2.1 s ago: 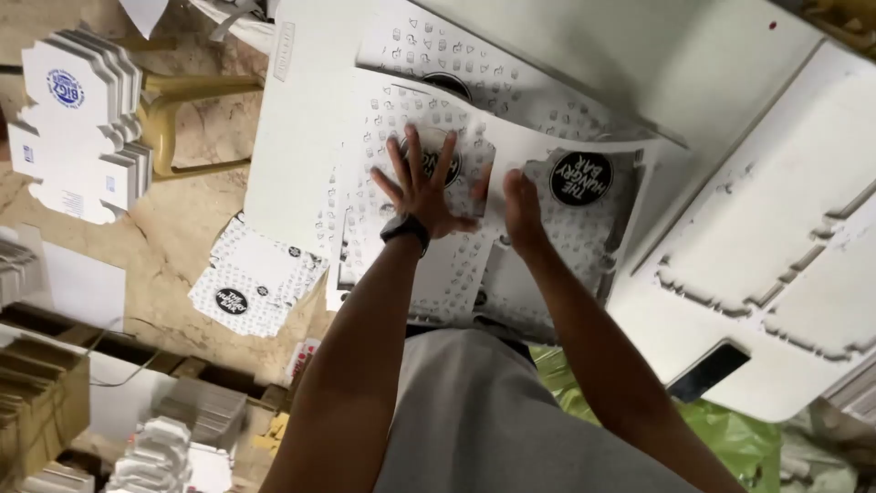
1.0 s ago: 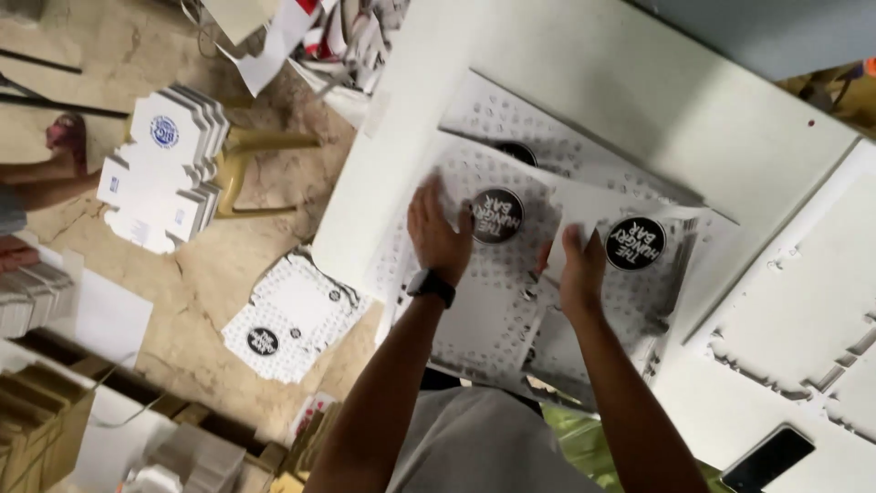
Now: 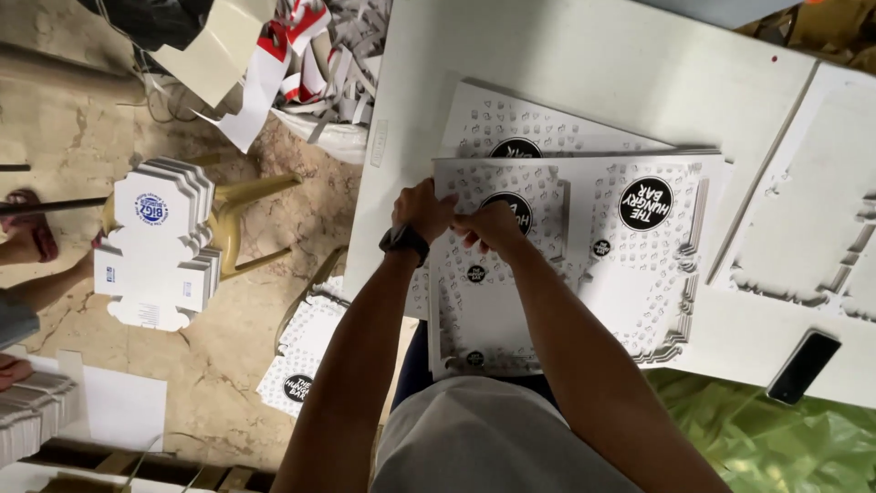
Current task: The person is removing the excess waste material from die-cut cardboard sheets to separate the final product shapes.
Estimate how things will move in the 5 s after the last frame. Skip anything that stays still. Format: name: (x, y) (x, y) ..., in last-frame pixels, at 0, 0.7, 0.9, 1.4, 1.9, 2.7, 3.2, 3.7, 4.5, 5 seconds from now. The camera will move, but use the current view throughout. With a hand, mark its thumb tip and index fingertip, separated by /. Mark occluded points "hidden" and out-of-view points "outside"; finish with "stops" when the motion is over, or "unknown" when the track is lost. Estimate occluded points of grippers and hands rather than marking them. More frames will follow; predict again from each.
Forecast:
stack of printed die-cut cardboard sheets: (572, 260) (577, 253) (573, 250) (574, 258) (567, 252) (564, 247) (571, 257) (570, 263) (567, 271) (551, 269)
white cardboard waste frame bunch: (575, 260) (580, 250) (579, 248) (580, 257) (571, 252) (690, 272) (574, 257) (576, 264) (583, 279) (541, 262)
left hand: (454, 195)/(437, 199) (465, 178)/(448, 196) (461, 228)/(456, 193) (472, 229)/(460, 209) (433, 203)/(451, 238) (537, 342)/(517, 358) (465, 228)/(416, 189) (563, 331)/(531, 261) (550, 333)/(535, 267) (534, 356)/(534, 283)
right hand: (451, 222)/(461, 231) (452, 194)/(461, 227) (457, 212)/(468, 228) (455, 272)/(476, 292) (455, 276)/(473, 282) (449, 273)/(468, 292) (563, 301)/(565, 308) (567, 297)/(568, 290) (588, 327)/(607, 317) (560, 348)/(542, 338)

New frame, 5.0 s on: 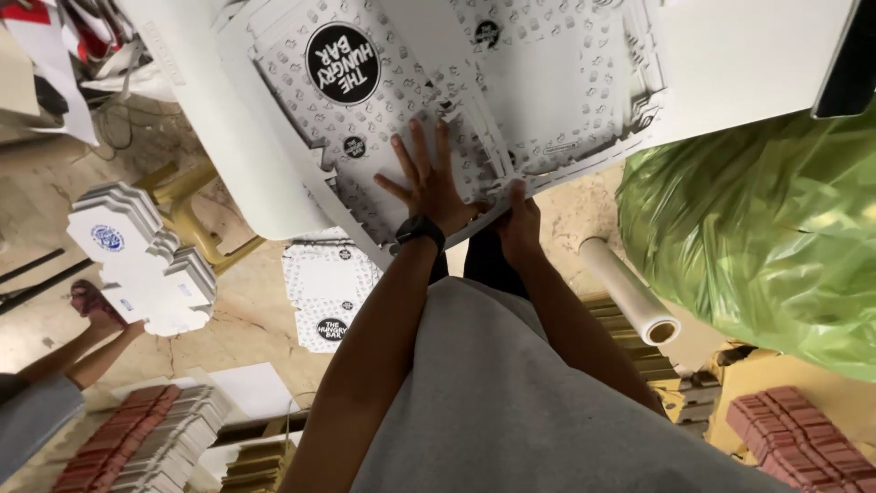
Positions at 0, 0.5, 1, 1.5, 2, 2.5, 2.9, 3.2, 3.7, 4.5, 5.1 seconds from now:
stack of printed die-cut cardboard sheets: (452, 96) (459, 87) (454, 83) (456, 86) (457, 85) (458, 89) (458, 95) (454, 100) (446, 94) (431, 95) (431, 95)
white cardboard waste frame bunch: (463, 96) (467, 95) (466, 92) (470, 101) (469, 92) (469, 100) (463, 102) (454, 109) (434, 95) stops
left hand: (483, 207)/(437, 124) (489, 205)/(443, 123) (493, 204)/(443, 122) (490, 203)/(442, 124) (495, 200)/(439, 123) (491, 204)/(439, 123) (468, 197)/(441, 125) (477, 208)/(446, 135) (452, 199)/(429, 146) (328, 212)/(309, 176) (321, 216)/(315, 179)
right hand: (522, 184)/(509, 183) (530, 187)/(502, 198) (527, 180)/(486, 189) (523, 196)/(496, 200) (522, 178)/(493, 199) (502, 190)/(502, 200) (484, 195)/(509, 184) (481, 200)/(504, 189) (499, 201)/(501, 218) (502, 197)/(507, 222) (500, 195)/(507, 223)

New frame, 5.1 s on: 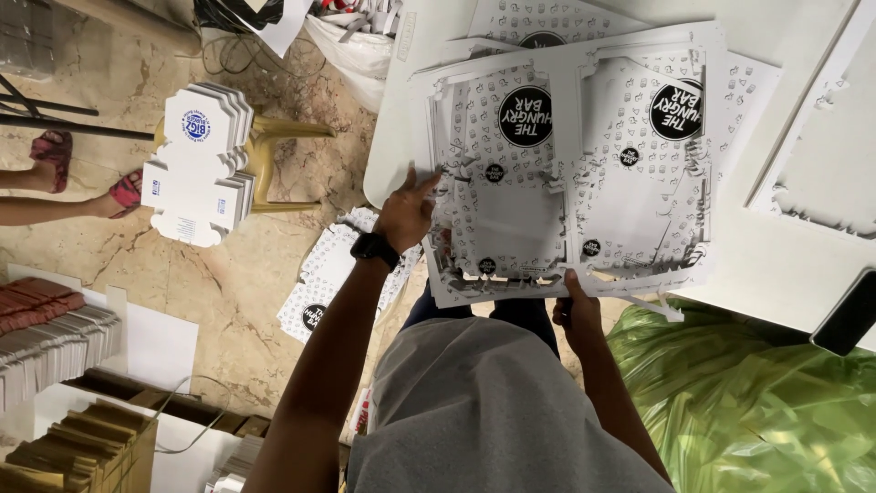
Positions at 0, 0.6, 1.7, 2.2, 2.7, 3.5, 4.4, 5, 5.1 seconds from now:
white cardboard waste frame bunch: (567, 170) (568, 170) (567, 170) (568, 171) (568, 173) (573, 170) (714, 196) (661, 260) (668, 277)
left hand: (428, 205)/(443, 176) (438, 205)/(441, 169) (435, 211)/(443, 176) (445, 202)/(454, 172) (445, 202)/(454, 170) (438, 202)/(450, 164) (670, 325)/(739, 251) (486, 331)/(556, 277) (477, 374)/(555, 312)
right hand: (568, 270)/(559, 296) (568, 270)/(560, 298) (565, 273)/(557, 297) (563, 272)/(554, 295) (564, 274)/(553, 292) (556, 315)/(559, 317) (738, 189)/(753, 165) (782, 284)/(784, 246) (779, 302)/(784, 269)

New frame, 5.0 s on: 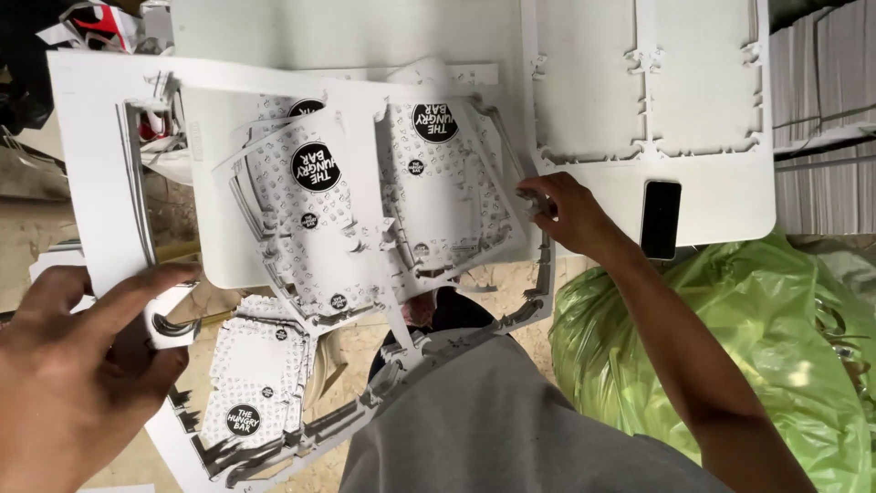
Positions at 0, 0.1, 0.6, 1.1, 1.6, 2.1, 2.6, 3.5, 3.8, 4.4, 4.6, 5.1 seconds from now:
white cardboard waste frame bunch: (367, 233) (371, 243) (343, 298) (397, 293) (618, 112) (671, 40) (661, 42) (644, 61) (646, 62) (645, 58) (643, 62) (648, 56)
left hand: (159, 340)/(181, 273) (147, 377)/(173, 299) (122, 439)/(161, 363) (238, 325)/(258, 251) (415, 144)/(433, 96) (530, 65)/(540, 38) (550, 52)/(556, 27) (520, 91)/(534, 51) (522, 92)/(527, 64) (517, 87)/(531, 52) (523, 91)/(533, 54) (593, 180)/(597, 150)
right hand: (535, 217)/(520, 187) (536, 232)/(524, 204) (516, 300)/(505, 243) (584, 275)/(564, 234) (798, 163)/(793, 111) (810, 55)/(800, 23) (764, 61)/(752, 38) (753, 73)/(741, 51) (760, 68)/(747, 47) stops

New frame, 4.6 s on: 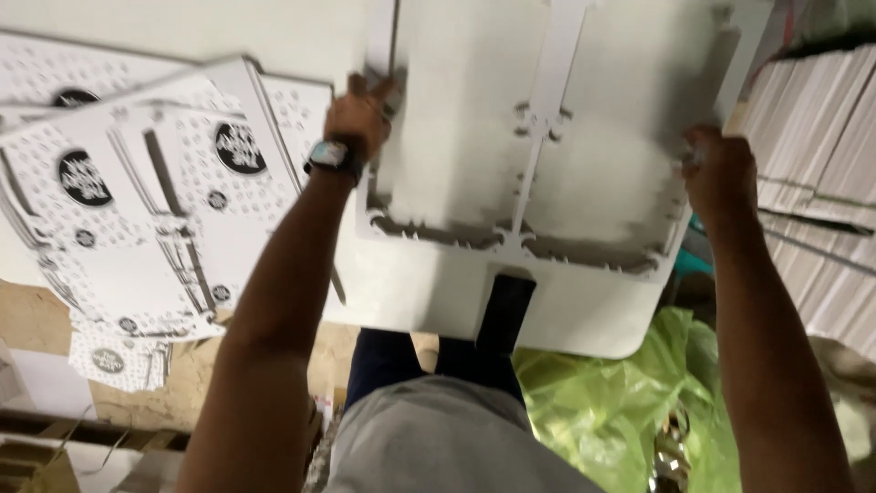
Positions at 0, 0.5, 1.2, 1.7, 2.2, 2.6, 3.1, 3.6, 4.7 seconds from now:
white cardboard waste frame bunch: hidden hidden (150, 228) (151, 227) (169, 211) (159, 217) (154, 225) (125, 245) (102, 259)
left hand: (378, 121)/(399, 71) (438, 256)/(448, 225) (411, 265)/(444, 236) (69, 321)/(50, 290) (89, 257)/(70, 229) (52, 270)/(46, 239) (49, 290)/(39, 259) outside outside
right hand: (693, 161)/(688, 133) (687, 162)/(685, 133) (675, 164)/(689, 146) (378, 263)/(372, 240) (292, 277)/(288, 258) (295, 228)/(283, 194) (299, 207)/(277, 181) (273, 221)/(255, 189) (353, 300)/(350, 264)

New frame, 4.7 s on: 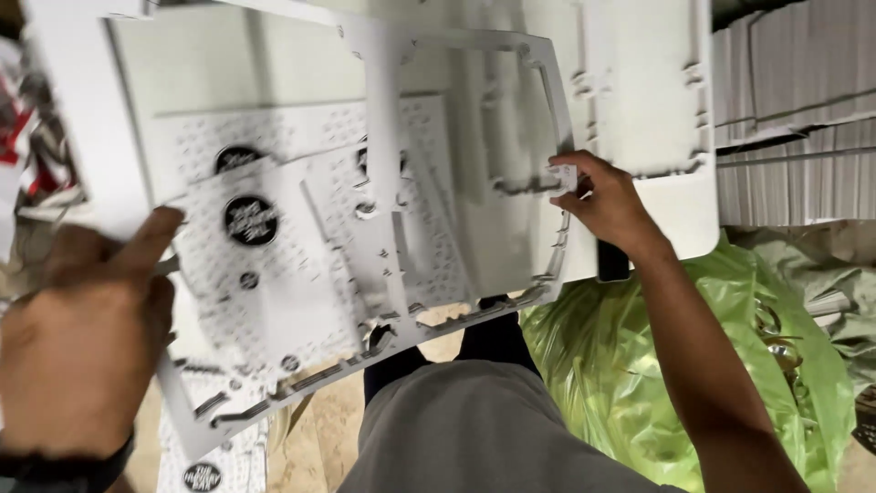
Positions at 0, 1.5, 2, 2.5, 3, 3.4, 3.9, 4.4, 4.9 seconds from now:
white cardboard waste frame bunch: (386, 199) (593, 76) (594, 78) (597, 75) (596, 79) (595, 76) (600, 72) (599, 72) (591, 76)
left hand: (155, 292)/(171, 218) (483, 112)/(482, 79) (468, 118)/(474, 91) (465, 119)/(471, 92) (469, 117)/(474, 93) (482, 111)/(487, 77) (483, 112)/(490, 69) (617, 171)/(628, 157) (622, 187)/(626, 180)
right hand: (555, 201)/(552, 166) (702, 75)/(694, 51) (704, 80)/(698, 53) (723, 66)/(713, 44) (717, 80)/(706, 57) (705, 84)/(694, 55) (711, 84)/(701, 50) (702, 85)/(693, 61) (690, 92)/(690, 60)

